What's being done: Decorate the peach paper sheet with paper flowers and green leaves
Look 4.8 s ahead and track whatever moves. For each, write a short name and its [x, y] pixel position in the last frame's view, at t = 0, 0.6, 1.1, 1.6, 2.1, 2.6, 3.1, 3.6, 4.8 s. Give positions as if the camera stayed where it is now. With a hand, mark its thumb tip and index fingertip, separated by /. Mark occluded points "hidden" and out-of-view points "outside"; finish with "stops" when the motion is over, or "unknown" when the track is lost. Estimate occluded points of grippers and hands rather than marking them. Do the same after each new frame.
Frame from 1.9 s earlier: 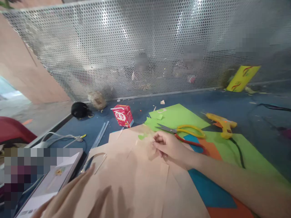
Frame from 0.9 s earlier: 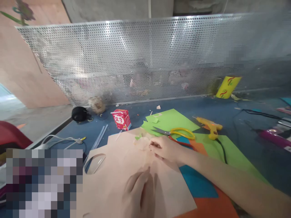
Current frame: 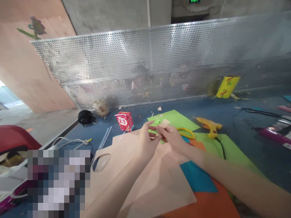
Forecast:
peach paper strip: [161, 126] [159, 129] [153, 134] [155, 136] [153, 135] [153, 133] [153, 134] [154, 133] [147, 127]
scissors with red and yellow handles: [182, 133] [182, 133] [182, 133] [182, 133] [182, 133] [182, 133] [182, 133] [182, 133] [173, 134]
left hand: [158, 135]/[154, 123] [153, 133]/[150, 128] [153, 133]/[152, 131] unknown
right hand: [156, 127]/[158, 134] [154, 133]/[152, 131] [153, 132]/[154, 135] [156, 132]/[151, 133] [155, 131]/[152, 130] [154, 134]/[155, 131] [154, 133]/[156, 131] [154, 133]/[156, 130] [177, 136]/[181, 137]

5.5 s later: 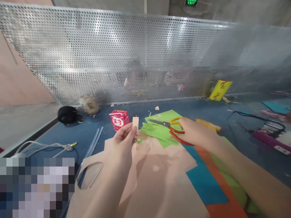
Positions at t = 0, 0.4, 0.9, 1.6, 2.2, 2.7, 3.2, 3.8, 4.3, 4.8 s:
peach paper strip: [135, 123] [132, 122] [139, 124] [140, 122] [140, 121] [142, 130] [155, 139] [144, 140] [156, 138] [145, 126]
scissors with red and yellow handles: [173, 127] [167, 130] [165, 133] [165, 135] [166, 134] [169, 133] [175, 139] stops
small peach paper offcut: hidden hidden hidden hidden hidden hidden [162, 140] [166, 128] stops
left hand: [139, 127]/[133, 124] [136, 125]/[130, 123] [141, 128]/[135, 123] [141, 128]/[137, 123] [141, 127]/[138, 123] [144, 130]/[141, 128] [158, 140]/[153, 124] [146, 149]/[144, 153] [156, 140]/[161, 142] [146, 133]/[146, 133]
right hand: [174, 132]/[180, 131] [166, 139]/[175, 134] [165, 140]/[174, 136] [165, 142]/[177, 138] [165, 141]/[176, 138] [167, 137]/[178, 138] [163, 140]/[163, 139] [170, 126]/[165, 119] [159, 142]/[157, 141] [172, 129]/[175, 128]

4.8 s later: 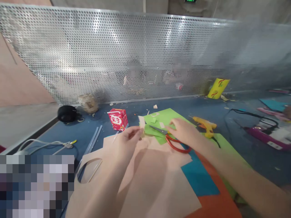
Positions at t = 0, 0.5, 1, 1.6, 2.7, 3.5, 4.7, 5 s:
peach paper strip: [142, 124] [129, 121] [130, 121] [128, 122] [130, 122] [130, 122] [132, 122] [134, 123]
yellow hot glue gun: [205, 124] [202, 122] [200, 98] [169, 114] [163, 126] [164, 124] [166, 118] [176, 112]
left hand: [143, 130]/[142, 130] [134, 123]/[132, 126] [133, 123]/[131, 124] [132, 123]/[130, 126] [134, 124]/[132, 127] [135, 124]/[133, 127] [134, 123]/[133, 125] [136, 124]/[134, 127]
right hand: [168, 126]/[171, 126] [200, 127]/[201, 126] [197, 108]/[198, 108] [169, 124]/[167, 126] [164, 136]/[163, 135] [165, 134]/[160, 129] [165, 126]/[167, 123] [178, 117]/[178, 120]

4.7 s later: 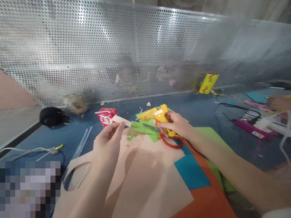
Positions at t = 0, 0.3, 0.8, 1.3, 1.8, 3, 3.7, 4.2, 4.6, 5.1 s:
peach paper strip: [122, 121] [124, 122] [117, 124] [77, 145] [147, 137] [153, 131] [152, 131] [154, 128] stops
yellow hot glue gun: [157, 115] [168, 109] [179, 116] [175, 116] [184, 118] stops
peach paper flower with green leaves: [133, 141] [133, 141] [133, 141] [133, 141] [133, 141] [133, 141] [135, 141] [128, 139] [134, 139] [142, 140]
left hand: [124, 122]/[123, 125] [126, 124]/[125, 127] [118, 128]/[117, 131] [81, 144]/[74, 146] [144, 142]/[146, 146] [141, 146]/[136, 141] [138, 147]/[133, 145] [135, 136]/[136, 140] [139, 139]/[137, 133] [148, 143]/[143, 137]
right hand: [157, 124]/[159, 121] [170, 114]/[171, 117] [179, 114]/[183, 115] [174, 117]/[175, 120] [150, 139]/[150, 141] [153, 132]/[156, 132] [151, 131]/[155, 133] [153, 127]/[157, 130] [155, 126]/[155, 128] [156, 127]/[156, 130]

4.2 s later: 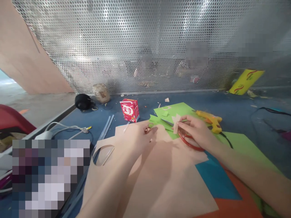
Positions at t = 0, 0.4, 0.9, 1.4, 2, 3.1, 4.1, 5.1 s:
peach paper flower with green leaves: [152, 129] [159, 130] [171, 131] [178, 128] [178, 129] [179, 129] [179, 128] [176, 132]
left hand: [156, 129]/[155, 132] [159, 132]/[156, 126] [170, 137]/[163, 131] [176, 136]/[167, 130] [175, 138]/[167, 131] [175, 138]/[167, 131] [174, 136]/[163, 131] [168, 135]/[162, 132]
right hand: [176, 122]/[179, 125] [178, 122]/[178, 124] [180, 122]/[179, 126] [181, 126]/[182, 129] [180, 128]/[181, 131] [178, 130]/[179, 133] [174, 136]/[173, 133] [173, 135]/[174, 137]

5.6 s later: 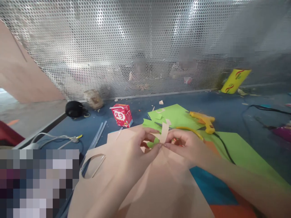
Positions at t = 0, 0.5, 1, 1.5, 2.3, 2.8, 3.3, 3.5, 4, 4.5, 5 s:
peach paper strip: [164, 133] [171, 127] [172, 128] [168, 128] [175, 136] [173, 141] [173, 135] [172, 135] [167, 135] [171, 135] [179, 150]
peach paper flower with green leaves: [156, 142] [157, 136] [159, 134] [155, 133] [165, 141] [163, 145] [161, 137] [160, 137] [156, 135] [158, 137] [175, 159]
left hand: [160, 142]/[157, 134] [158, 139]/[152, 131] [157, 136]/[150, 133] [154, 133]/[146, 131] [148, 143]/[160, 143] [154, 147]/[159, 142] [163, 137]/[159, 133] [166, 138]/[161, 134] [162, 134]/[158, 129] [163, 135]/[152, 127] [165, 172]/[157, 162]
right hand: [164, 144]/[166, 146] [166, 135]/[172, 141] [165, 136]/[168, 138] [171, 135]/[171, 128] [176, 139]/[173, 125] [176, 142]/[168, 139] [169, 138]/[166, 130] [169, 139]/[165, 130] [177, 119]/[170, 127] [168, 139]/[171, 141] [176, 151]/[174, 149]

